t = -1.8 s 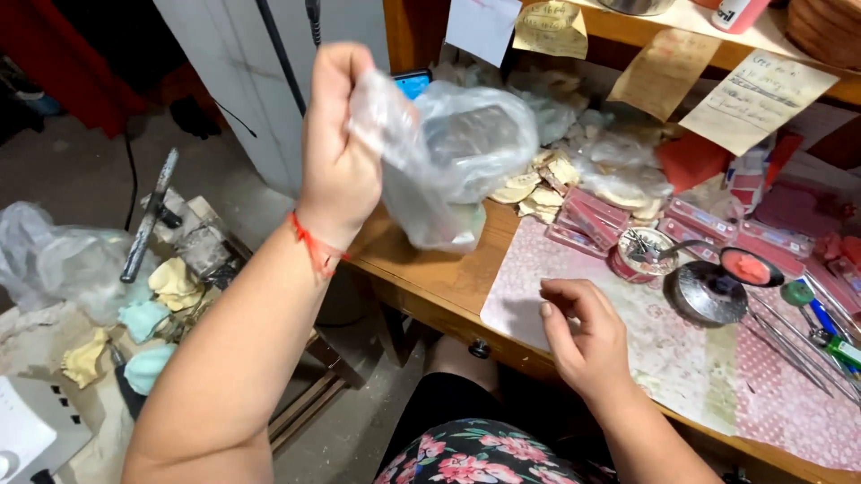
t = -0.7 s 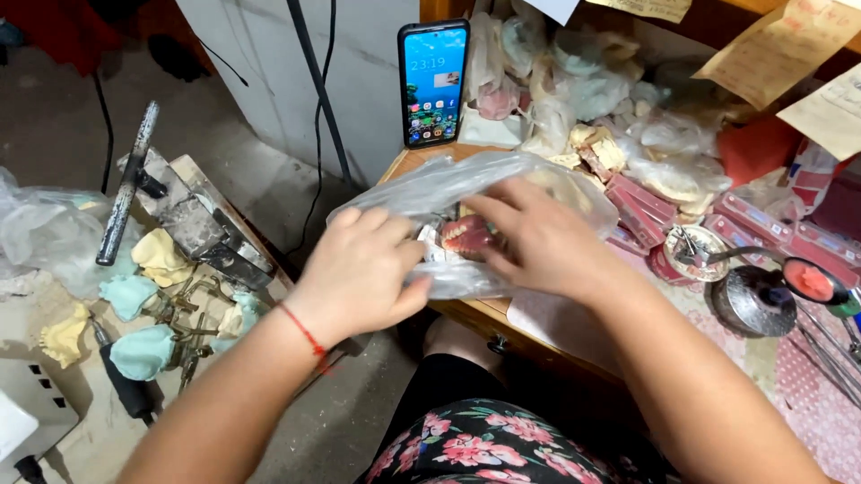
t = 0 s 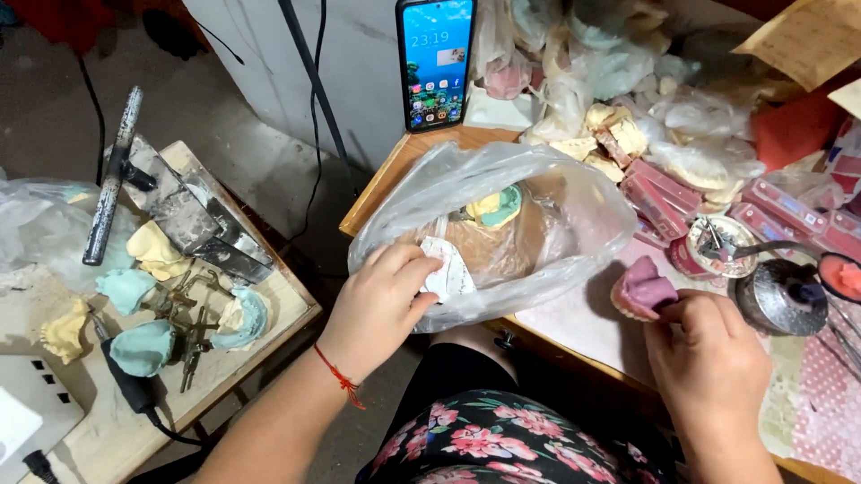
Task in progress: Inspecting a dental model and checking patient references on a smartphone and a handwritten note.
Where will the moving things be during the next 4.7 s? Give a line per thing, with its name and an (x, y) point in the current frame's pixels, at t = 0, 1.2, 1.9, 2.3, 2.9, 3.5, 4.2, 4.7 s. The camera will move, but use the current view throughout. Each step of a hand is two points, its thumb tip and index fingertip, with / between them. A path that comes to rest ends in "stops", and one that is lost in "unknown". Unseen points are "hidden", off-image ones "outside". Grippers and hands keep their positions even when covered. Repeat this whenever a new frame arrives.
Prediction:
white handwritten note: (447, 269) (470, 326) (549, 350) (572, 361) (581, 361) (594, 367) (599, 368) (601, 367)
left hand: (430, 299)/(436, 263) (453, 352)/(445, 315) (500, 370)/(500, 329) (525, 382)/(523, 326) (536, 385)/(535, 325) (549, 395)/(549, 332) stops
right hand: (653, 313)/(668, 319) (499, 349)/(508, 302) (607, 317)/(594, 334) (631, 343)/(637, 331) (628, 385)/(639, 338) (640, 389)/(653, 342) stops

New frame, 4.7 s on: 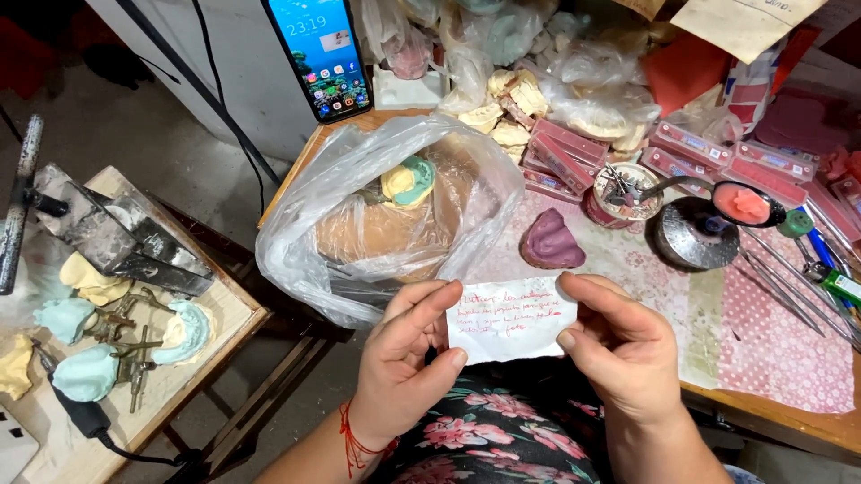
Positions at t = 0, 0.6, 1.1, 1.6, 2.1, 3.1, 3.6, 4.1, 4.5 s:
white handwritten note: (510, 319) (512, 320) (509, 320) (509, 320) (510, 319) (473, 285) (443, 326) (470, 338) (476, 339)
left hand: (462, 351)/(454, 291) (462, 353)/(455, 292) (461, 353)/(454, 292) (461, 354)/(453, 292) (461, 353)/(454, 292) (425, 322)/(426, 277) (406, 332)/(424, 358) (424, 343)/(428, 362) (434, 361)/(448, 354)
right hand: (560, 339)/(568, 286) (561, 339)/(570, 286) (561, 339)/(569, 286) (559, 339)/(569, 286) (560, 339)/(570, 284) (552, 330)/(561, 269) (526, 330)/(514, 279) (527, 333)/(565, 318) (531, 329)/(557, 312)

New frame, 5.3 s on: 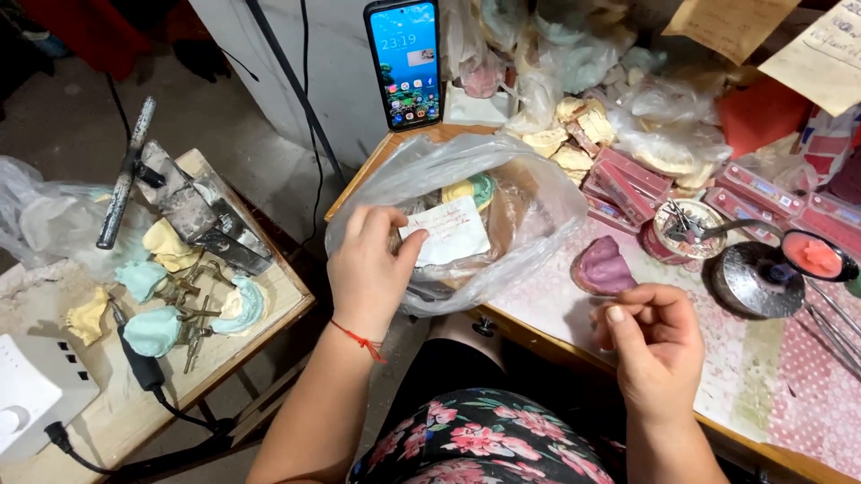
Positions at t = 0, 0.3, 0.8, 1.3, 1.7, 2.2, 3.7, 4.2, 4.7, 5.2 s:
black smartphone: (405, 65) (405, 65) (407, 64) (406, 68) (396, 67) (490, 225) (617, 339) (630, 353) (622, 357) (631, 370)
left hand: (421, 237)/(401, 228) (397, 190)/(397, 183) (417, 115)/(391, 103) (382, 88)/(380, 95) (370, 88)/(375, 86) (449, 239)/(457, 233) (573, 345)/(579, 304) (590, 368)/(598, 325) (577, 365)/(583, 322) (586, 380)/(594, 338)
right hand: (614, 311)/(628, 301) (619, 320)/(619, 329) (640, 324)/(624, 327) (633, 323)/(620, 324) (630, 319)/(619, 322) (658, 341)/(623, 309) (639, 378)/(624, 315) (649, 359)/(610, 334) (653, 363)/(630, 318) (688, 352)/(643, 331)

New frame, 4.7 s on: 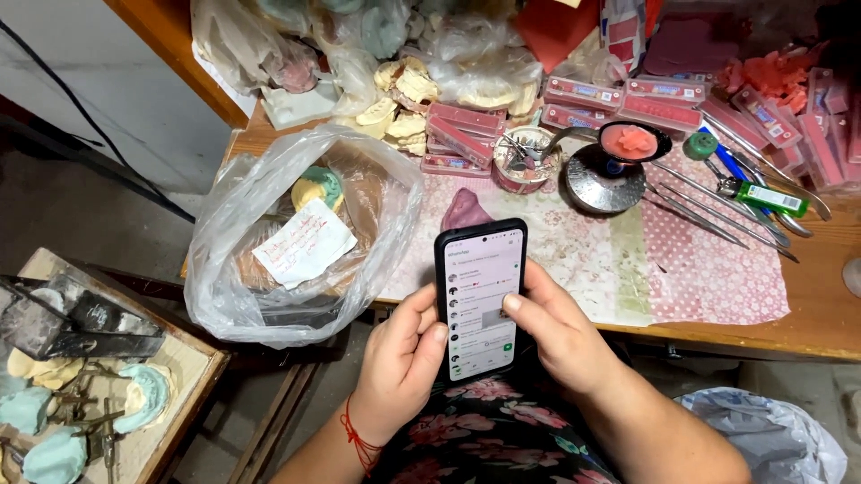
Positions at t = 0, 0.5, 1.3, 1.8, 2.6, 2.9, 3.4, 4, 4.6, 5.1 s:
black smartphone: (482, 302) (492, 312) (456, 290) (479, 303) (490, 306) (492, 309) (491, 313) (465, 282) stops
left hand: (440, 328)/(441, 283) (451, 339)/(451, 296) (418, 320)/(416, 280) (436, 327)/(436, 287) (452, 336)/(454, 291) (454, 339)/(456, 294) (453, 339)/(453, 296) (442, 342)/(430, 266) (463, 334)/(436, 263) (464, 339)/(432, 266)
right hand: (508, 298)/(486, 261) (539, 274)/(501, 268) (489, 350)/(465, 280) (512, 288)/(490, 245) (518, 281)/(494, 262) (529, 278)/(496, 264) (520, 289)/(497, 267) (492, 350)/(484, 255) (473, 343)/(481, 254) (491, 327)/(480, 257)

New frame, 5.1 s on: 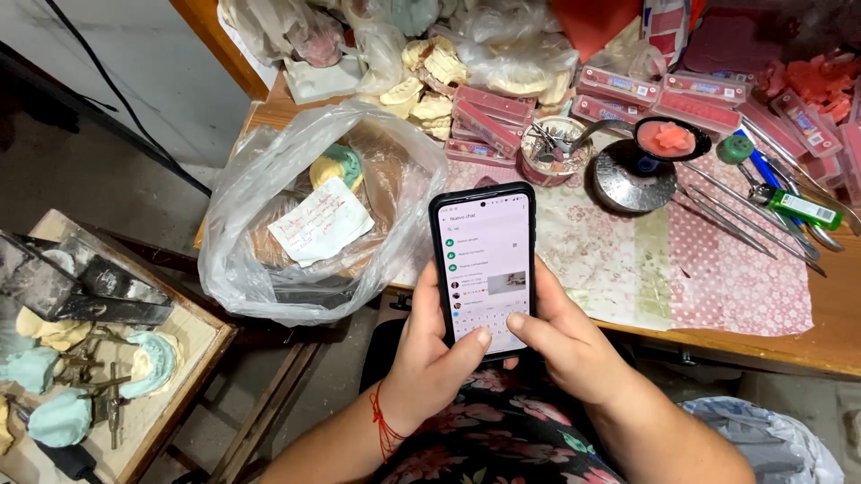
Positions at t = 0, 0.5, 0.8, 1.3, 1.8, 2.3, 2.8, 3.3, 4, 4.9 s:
black smartphone: (484, 273) (485, 275) (490, 278) (494, 281) (495, 283) (525, 294) (499, 288) (496, 286) stops
left hand: (484, 330)/(454, 254) (479, 335)/(455, 255) (451, 322)/(461, 253) (456, 320)/(467, 253) (458, 323)/(466, 255) (482, 351)/(486, 286) (462, 327)/(466, 269) (459, 334)/(453, 272) (453, 325)/(453, 265) (454, 324)/(455, 262)
right hand: (511, 320)/(503, 248) (511, 335)/(506, 248) (513, 331)/(501, 254) (519, 324)/(500, 263) (522, 324)/(501, 265) (554, 290)/(509, 289) (546, 308)/(507, 276) (526, 315)/(501, 269) (528, 323)/(501, 271) (528, 322)/(503, 266)

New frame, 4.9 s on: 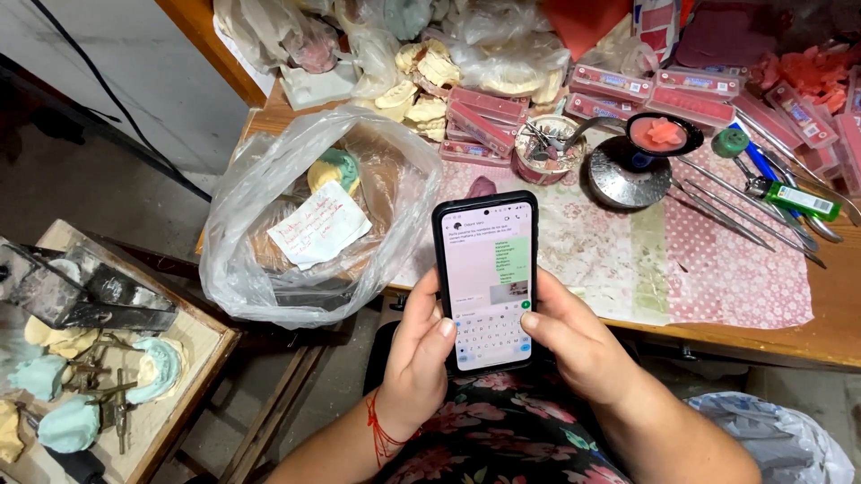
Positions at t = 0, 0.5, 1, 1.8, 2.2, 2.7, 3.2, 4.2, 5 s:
black smartphone: (487, 282) (496, 289) (502, 291) (500, 289) (504, 292) (500, 292) (498, 290) (500, 295) (465, 285)
left hand: (449, 323)/(450, 262) (457, 328)/(460, 266) (465, 332)/(471, 270) (463, 330)/(469, 268) (467, 331)/(474, 271) (464, 331)/(471, 271) (461, 333)/(465, 271) (460, 337)/(466, 272) (429, 320)/(436, 265)
right hand: (524, 320)/(498, 265) (534, 298)/(513, 259) (547, 339)/(531, 261) (543, 347)/(513, 288) (534, 351)/(517, 271) (533, 354)/(503, 292) (534, 367)/(497, 313) (541, 379)/(503, 317) (510, 356)/(486, 295)

